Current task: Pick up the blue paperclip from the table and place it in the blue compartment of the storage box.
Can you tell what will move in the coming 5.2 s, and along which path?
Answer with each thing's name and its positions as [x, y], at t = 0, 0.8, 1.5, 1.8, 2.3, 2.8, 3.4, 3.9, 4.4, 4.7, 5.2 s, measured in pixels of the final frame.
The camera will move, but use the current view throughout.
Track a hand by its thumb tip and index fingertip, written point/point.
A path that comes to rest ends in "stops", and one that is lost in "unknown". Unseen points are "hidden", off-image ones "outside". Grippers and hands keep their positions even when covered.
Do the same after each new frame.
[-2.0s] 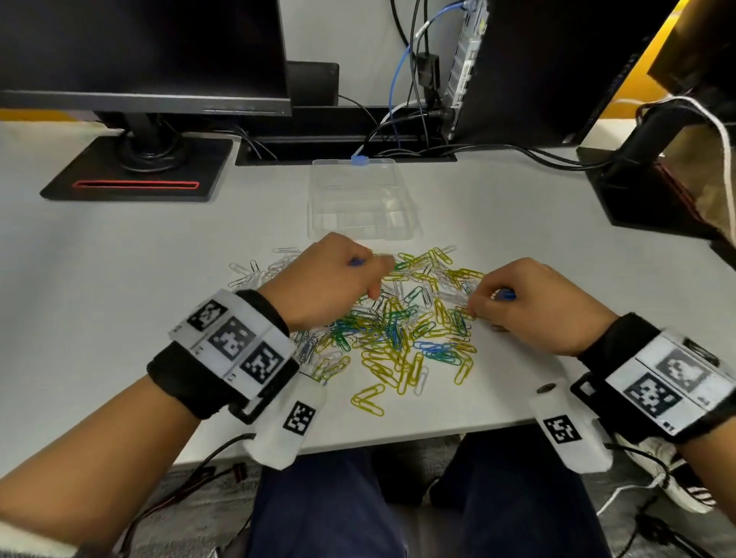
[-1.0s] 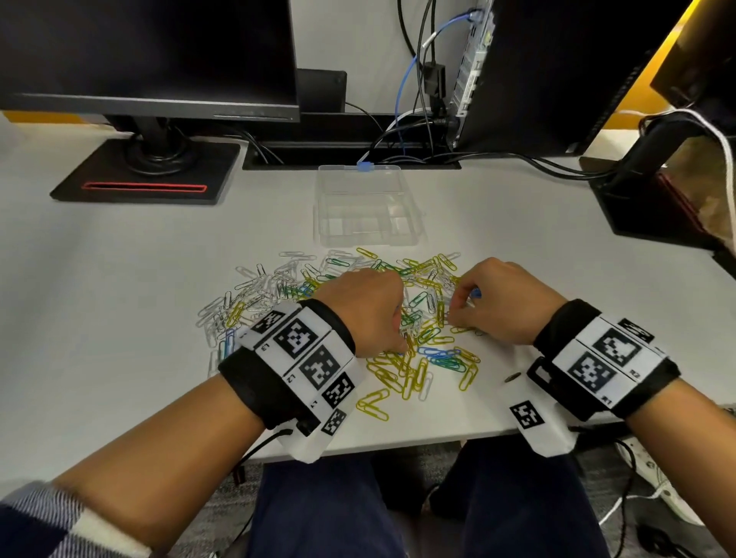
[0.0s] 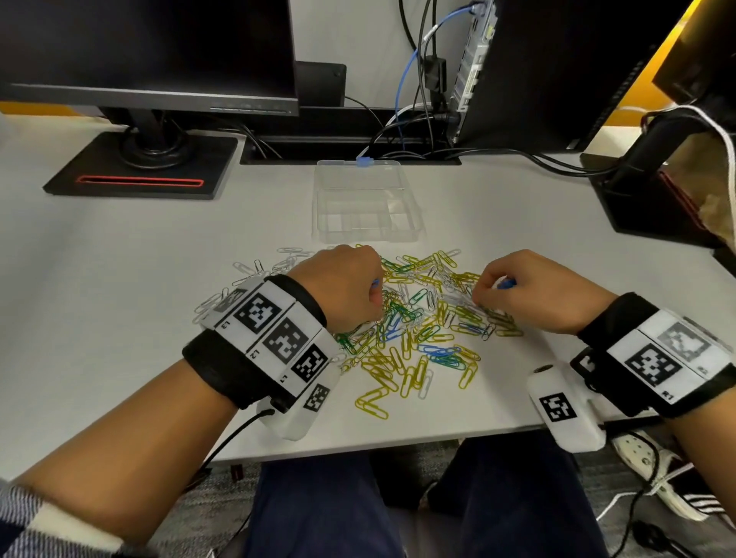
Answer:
bunch of blue paperclips: [375, 285] [397, 301] [371, 272] [346, 250] [369, 257] [377, 298] [378, 290] [389, 292] [391, 297] [399, 302] [389, 297]
bunch of blue paperclips: [506, 283] [523, 289] [529, 289] [546, 289] [527, 310] [470, 312] [473, 314] [486, 284] [518, 284] [524, 282] [525, 280]
left hand: [380, 302]/[368, 304] [404, 341]/[392, 328] [380, 266]/[369, 266] [363, 241]/[355, 243] [375, 231]/[380, 260] [390, 326]/[381, 314] [391, 319]/[394, 300] [395, 318]/[396, 306] [401, 323]/[399, 309] [410, 321]/[411, 312] [404, 314]/[392, 307]
right hand: [473, 291]/[474, 303] [481, 313]/[485, 318] [511, 273]/[527, 281] [513, 259]/[517, 276] [479, 294]/[464, 294] [437, 343]/[440, 342] [443, 333]/[445, 341] [468, 273]/[487, 271] [494, 267]/[518, 279] [498, 264]/[522, 276] [501, 262]/[524, 275]

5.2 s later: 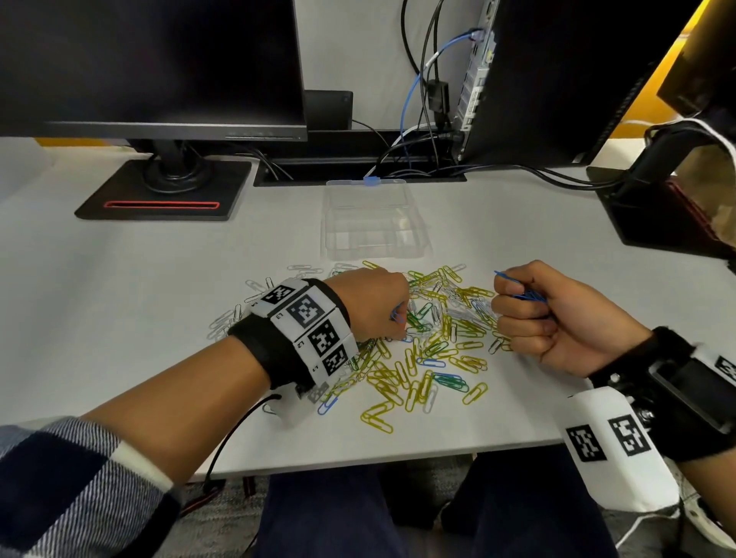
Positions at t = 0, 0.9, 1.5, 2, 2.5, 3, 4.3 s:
bunch of blue paperclips: [394, 313] [357, 256] [343, 267] [401, 276] [431, 307] [380, 277] [339, 264]
bunch of blue paperclips: [527, 296] [531, 299] [515, 305] [446, 286] [468, 327] hidden [411, 217]
left hand: [409, 329]/[397, 323] [370, 251]/[362, 254] [367, 246]/[351, 258] [432, 259]/[427, 302] [469, 312]/[432, 334] [393, 245]/[396, 269] [358, 231]/[355, 241]
right hand: [503, 277]/[525, 290] [507, 286]/[529, 292] [486, 290]/[506, 307] [448, 287]/[471, 306] [442, 269]/[461, 327] [459, 276]/[460, 280] [413, 192]/[401, 190]

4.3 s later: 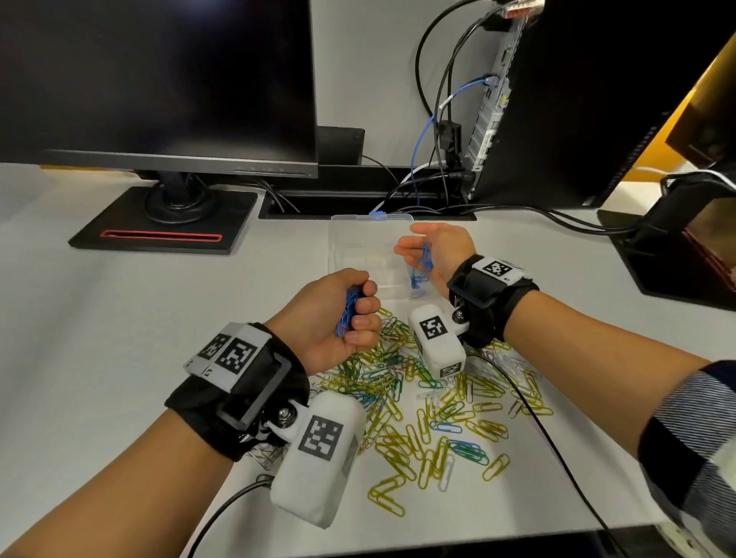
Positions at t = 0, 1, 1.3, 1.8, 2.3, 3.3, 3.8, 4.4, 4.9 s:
bunch of blue paperclips: [347, 311] hidden hidden hidden [418, 283] stops
bunch of blue paperclips: [424, 262] [420, 286] stops
left hand: [369, 278]/[367, 291] [415, 199]/[417, 216] [437, 202]/[439, 228] [434, 219]/[448, 229] [423, 216]/[441, 224] [420, 203]/[429, 221] [421, 180]/[432, 202] [305, 384]/[311, 382] [283, 384]/[303, 377]
right hand: [425, 234]/[413, 232] [443, 248]/[433, 251] [449, 249]/[444, 253] [446, 253]/[439, 252] [447, 253]/[441, 254] [452, 255]/[448, 254] [459, 253]/[454, 256] [488, 425]/[480, 425] [461, 439]/[469, 439]

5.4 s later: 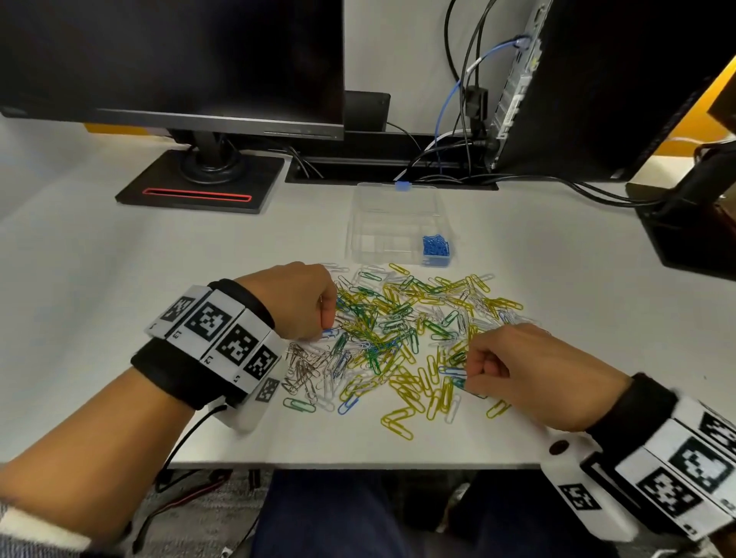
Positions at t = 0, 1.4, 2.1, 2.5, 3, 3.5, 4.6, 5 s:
small bunch of blue paperclips: [329, 334] [332, 303] hidden hidden hidden hidden hidden [467, 328]
blue paperclip: [454, 373] [454, 373] [454, 373] [454, 373] [454, 369] [456, 368] [479, 347] [499, 324]
left hand: [318, 326]/[331, 329] [329, 309]/[333, 305] [397, 294]/[367, 302] [380, 312]/[356, 330] [386, 345]/[377, 346] [419, 352]/[419, 344] [469, 364]/[457, 357] [463, 325]/[452, 333]
right hand: [463, 379]/[479, 386] [475, 338]/[473, 344] [488, 299]/[499, 329] [475, 349]/[477, 359] [461, 377]/[470, 377] [463, 365]/[474, 370] [488, 337]/[488, 340] [501, 328]/[510, 329]

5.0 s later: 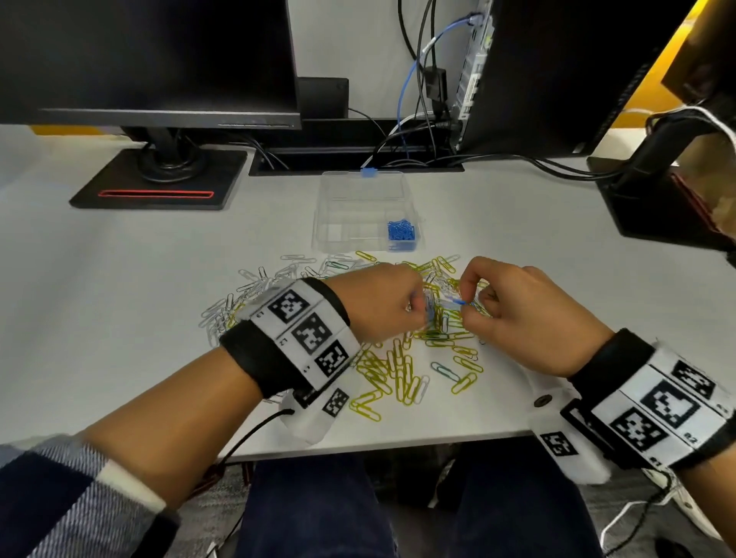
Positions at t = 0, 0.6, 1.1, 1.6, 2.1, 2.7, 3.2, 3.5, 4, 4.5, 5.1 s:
small bunch of blue paperclips: [429, 308] [326, 239] [312, 246] hidden hidden hidden hidden hidden hidden hidden [297, 278]
blue paperclip: [460, 303] [479, 262] hidden hidden hidden hidden hidden hidden hidden hidden hidden
left hand: [426, 306]/[416, 315] [335, 225]/[339, 221] [326, 229]/[338, 224] [335, 234]/[328, 259] [331, 396]/[313, 367] [310, 340]/[306, 344] [308, 366]/[308, 348] [309, 368]/[310, 347] [305, 356]/[306, 349] [318, 351]/[308, 354] [308, 267]/[299, 276]
right hand: [461, 307]/[468, 307] [478, 270]/[468, 280] [476, 273]/[469, 266] [468, 277]/[472, 282] [405, 319]/[408, 326] [362, 316]/[356, 305] [357, 326]/[356, 323] [363, 322]/[366, 321] [395, 278]/[408, 300] [416, 247]/[437, 267] [406, 298]/[369, 307]

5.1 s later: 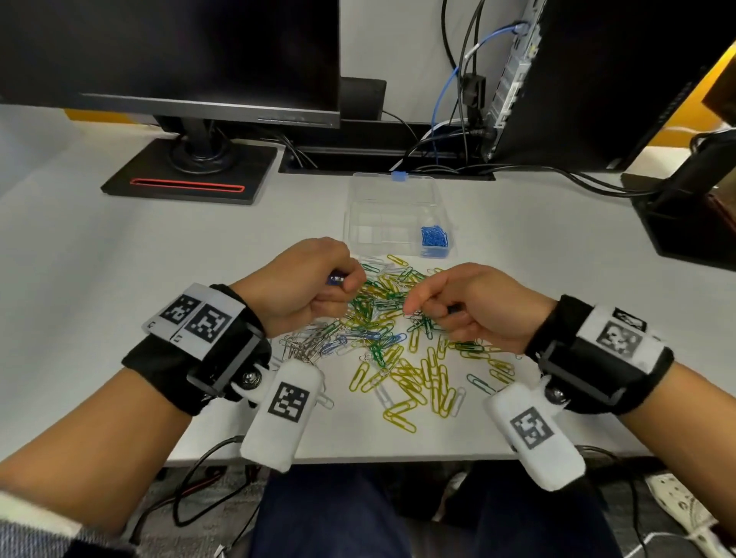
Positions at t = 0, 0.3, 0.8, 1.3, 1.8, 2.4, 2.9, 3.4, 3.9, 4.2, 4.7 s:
small bunch of blue paperclips: [337, 278] [346, 288] [360, 303] [367, 301] [353, 283] [336, 259] [321, 238] hidden hidden hidden hidden
blue paperclip: [393, 338] [393, 338] [422, 326] [453, 312] [484, 317] [479, 318] [505, 291] hidden hidden hidden hidden
left hand: [347, 268]/[342, 277] [329, 263]/[349, 265] [374, 334]/[376, 325] [372, 318]/[364, 322] [380, 283]/[353, 308] [372, 266]/[353, 288] [339, 221]/[328, 236] [329, 265]/[316, 282] [348, 294]/[349, 288] [348, 281]/[355, 284] [352, 293]/[350, 292]
right hand: [443, 306]/[405, 313] [395, 330]/[396, 329] [389, 332]/[390, 329] [452, 326]/[465, 329] [479, 325]/[497, 341] [477, 325]/[493, 341] [509, 294]/[522, 307] [495, 279]/[502, 297] [507, 286]/[496, 278] [505, 288]/[494, 283] [513, 286]/[500, 284]

